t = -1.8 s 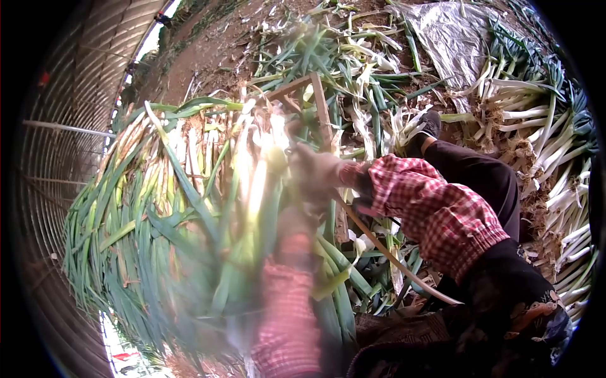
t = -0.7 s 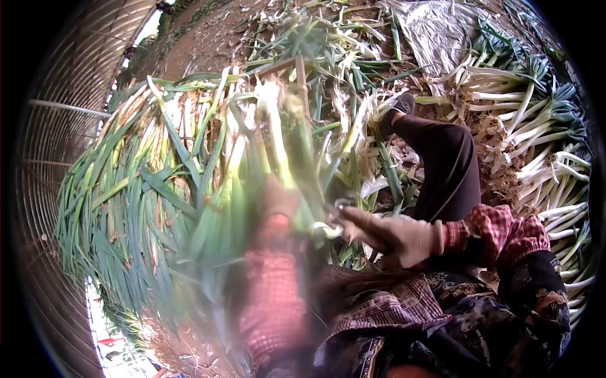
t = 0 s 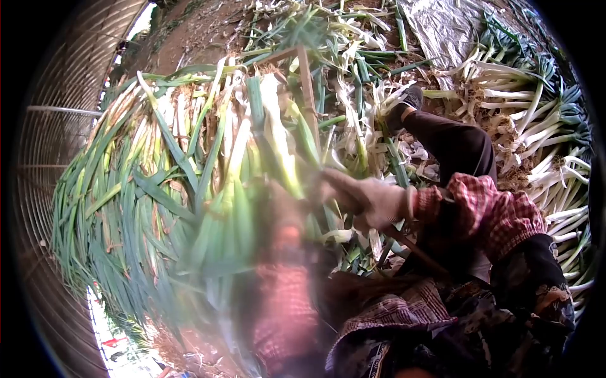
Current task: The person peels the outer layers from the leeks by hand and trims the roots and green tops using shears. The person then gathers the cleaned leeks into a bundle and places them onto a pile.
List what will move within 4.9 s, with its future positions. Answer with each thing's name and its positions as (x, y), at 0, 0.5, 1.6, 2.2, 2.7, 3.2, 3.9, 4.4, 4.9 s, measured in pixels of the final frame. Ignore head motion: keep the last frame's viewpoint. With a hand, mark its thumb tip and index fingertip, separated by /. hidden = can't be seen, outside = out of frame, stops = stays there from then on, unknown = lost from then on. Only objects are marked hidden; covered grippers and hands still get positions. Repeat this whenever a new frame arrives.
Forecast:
metal air gun with hose: (339, 196) (334, 179) (335, 193) (304, 150) (343, 170) (287, 144) (299, 187) (288, 199) (298, 186)
slender leek: hidden hidden (276, 155) (263, 165) (285, 160) (312, 192) (312, 192) hidden hidden
bunch of thick leeks: hidden hidden hidden hidden hidden (273, 162) (312, 160) (318, 174) (318, 174)
leek with green leaves: hidden hidden hidden hidden hidden hidden (230, 170) (221, 179) (245, 169)
left hand: (304, 198)/(280, 185) (267, 195)/(266, 184) (299, 182)/(278, 181) (281, 192)/(273, 185) (306, 194)/(291, 174) (248, 183)/(226, 184) (321, 211)/(327, 202) (244, 193)/(220, 195) (257, 195)/(243, 196)
right hand: (357, 222)/(328, 168) (351, 202)/(315, 151) (356, 215)/(320, 162) (326, 176)/(293, 132) (354, 197)/(322, 141) (305, 167)/(286, 129) (318, 205)/(269, 181) (302, 212)/(264, 189) (322, 207)/(284, 177)

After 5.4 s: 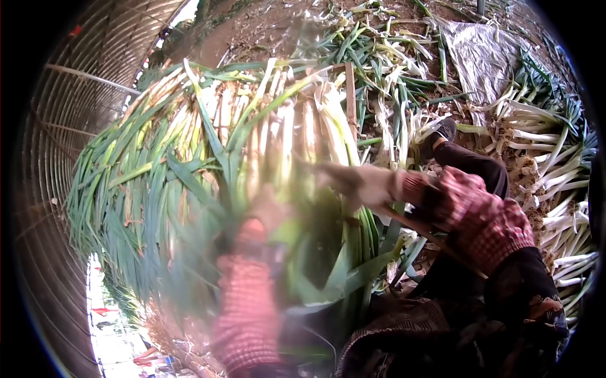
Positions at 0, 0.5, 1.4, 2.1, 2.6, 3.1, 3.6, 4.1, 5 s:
metal air gun with hose: (331, 181) (325, 188) (339, 167) (386, 220) (330, 151) (380, 223) (374, 219) (354, 199) (314, 141)
leek with green leaves: (284, 175) (281, 172) (241, 189) stops
leek with white stalk: hidden hidden (307, 161) (308, 165) (307, 172) (305, 180) (312, 181) (303, 188) (300, 180)
left hand: (294, 207)/(272, 193) (280, 206)/(264, 190) (316, 193)/(303, 185) (282, 159)/(281, 164) (236, 126)/(234, 129) (298, 203)/(290, 208) (250, 175)/(255, 176) (289, 189)/(283, 186) (307, 209)/(292, 211)
right hand: (349, 203)/(316, 170) (339, 213)/(319, 172) (361, 189)/(331, 163) (406, 244)/(363, 199) (342, 168)/(325, 146) (398, 242)/(356, 204) (393, 243)/(343, 207) (381, 222)/(339, 207) (323, 162)/(313, 142)

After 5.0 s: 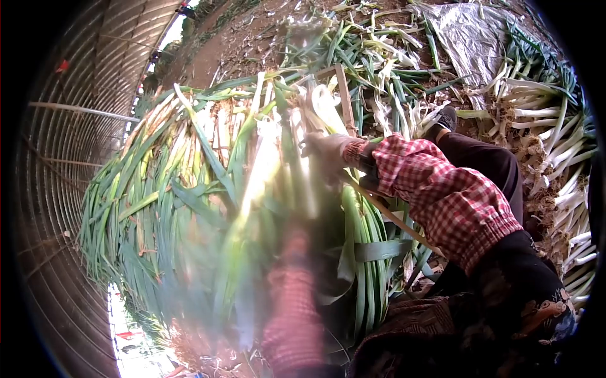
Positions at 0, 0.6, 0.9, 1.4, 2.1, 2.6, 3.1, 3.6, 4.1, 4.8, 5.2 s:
metal air gun with hose: (312, 153) (315, 158) (324, 155) (324, 161) (318, 143) (343, 185) (366, 197) (325, 158) (327, 168) (321, 177) (330, 172)
leek with white stalk: (305, 194) (302, 176) (301, 174) (283, 198) (276, 189) (256, 211) (256, 211) (256, 211) (256, 211) (263, 201) (276, 205)
left hand: (316, 220)/(302, 224) (318, 220)/(298, 213) (311, 226)/(302, 220) (290, 221)/(271, 203) (267, 217)/(257, 200) (299, 199)/(296, 204) (290, 164)/(298, 166) (250, 140)/(257, 135) (315, 163)/(307, 165) (266, 212)/(255, 208) (282, 220)/(272, 218)
right hand: (324, 174)/(312, 154) (329, 174)/(314, 154) (332, 171)/(315, 152) (337, 179)/(319, 144) (323, 159)/(305, 138) (361, 202)/(334, 189) (387, 214)/(347, 190) (338, 174)/(321, 151) (340, 180)/(319, 158) (337, 187)/(315, 159) (345, 201)/(323, 166)

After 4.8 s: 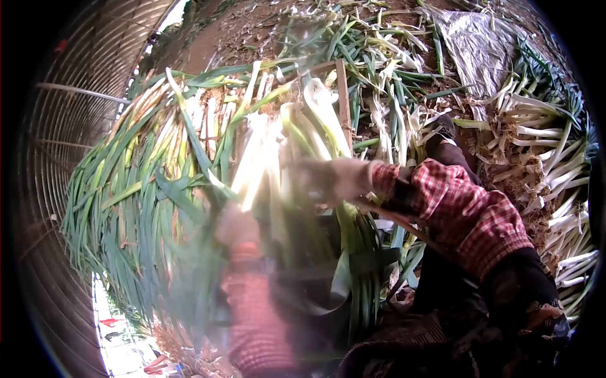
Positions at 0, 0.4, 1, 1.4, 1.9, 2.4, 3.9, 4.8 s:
metal air gun with hose: (312, 180) (323, 176) (318, 154) (335, 183) (315, 186) (331, 235) (322, 196) (307, 196)
leek with white stalk: (248, 203) (262, 212) (289, 200) (320, 205) (316, 166) stops
leek with pale stalk: hidden hidden (225, 221) (225, 221) (225, 221) (225, 217) (305, 189) (308, 208)
left hand: (251, 211)/(240, 207) (268, 223)/(257, 219) (289, 229)/(277, 222) (335, 224)/(322, 215) (280, 213)/(271, 210) (275, 223)/(257, 221) (314, 220)/(295, 207) (259, 192)/(254, 192)
right hand: (329, 192)/(307, 160) (336, 209)/(315, 169) (323, 178)/(311, 144) (351, 208)/(313, 178) (327, 206)/(302, 185) (354, 252)/(312, 213) (341, 225)/(297, 186) (329, 214)/(300, 197)

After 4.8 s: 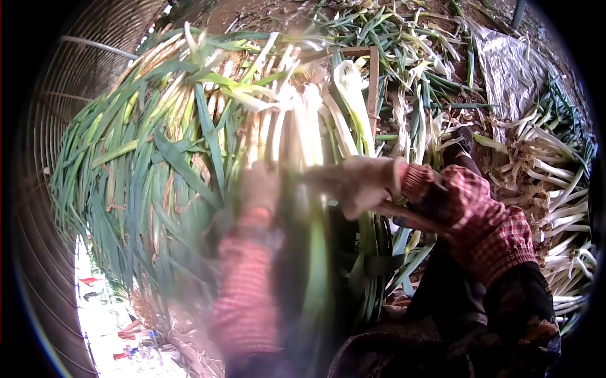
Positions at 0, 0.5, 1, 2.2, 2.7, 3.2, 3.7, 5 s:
metal air gun with hose: (326, 185) (336, 217) (310, 198) (295, 211) (274, 177) (280, 142) (323, 233) (308, 233)
leek with pale stalk: (316, 194) (316, 194) (316, 194) (314, 218) (308, 203) stops
leek with green leaves: hidden hidden (250, 178) (250, 178) (245, 174) (247, 168) (218, 252) (218, 252)
left hand: (268, 169)/(262, 168) (215, 133)/(213, 130) (284, 195)/(270, 192) (296, 213)/(287, 207) (260, 200)/(245, 199) (251, 189)/(244, 191) (204, 148)/(205, 146) (206, 207)/(203, 208)
right hand: (349, 209)/(317, 184) (366, 239)/(318, 221) (333, 224)/(301, 199) (308, 226)/(265, 197) (283, 193)/(263, 169) (281, 158)/(268, 135) (342, 253)/(299, 224) (327, 254)/(286, 222)

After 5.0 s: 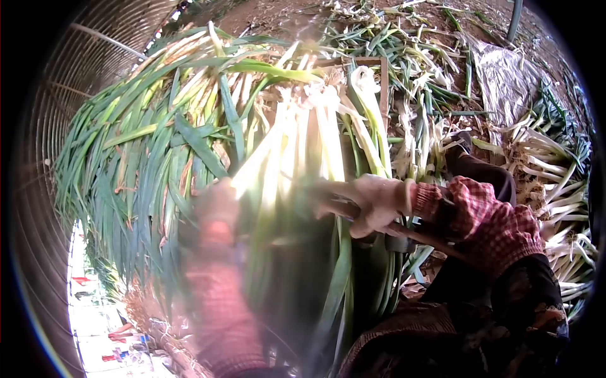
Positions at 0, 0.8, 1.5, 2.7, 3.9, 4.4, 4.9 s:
metal air gun with hose: (337, 204) (332, 150) (325, 167) (346, 182) (319, 139) (345, 201) (323, 148)
leek with green leaves: (269, 194) (269, 194) (294, 170) (319, 170) hidden hidden hidden
left hand: (228, 187)/(224, 189) (266, 190)/(264, 186) (305, 183)/(291, 185) (283, 169)/(272, 165) (267, 164)/(270, 148) (287, 188)/(280, 188) (290, 188)/(279, 188)
right hand: (355, 225)/(316, 194) (342, 181)/(317, 140) (340, 184)/(314, 155) (368, 202)/(334, 177) (329, 156)/(312, 139) (356, 215)/(320, 176) (333, 165)/(319, 134)

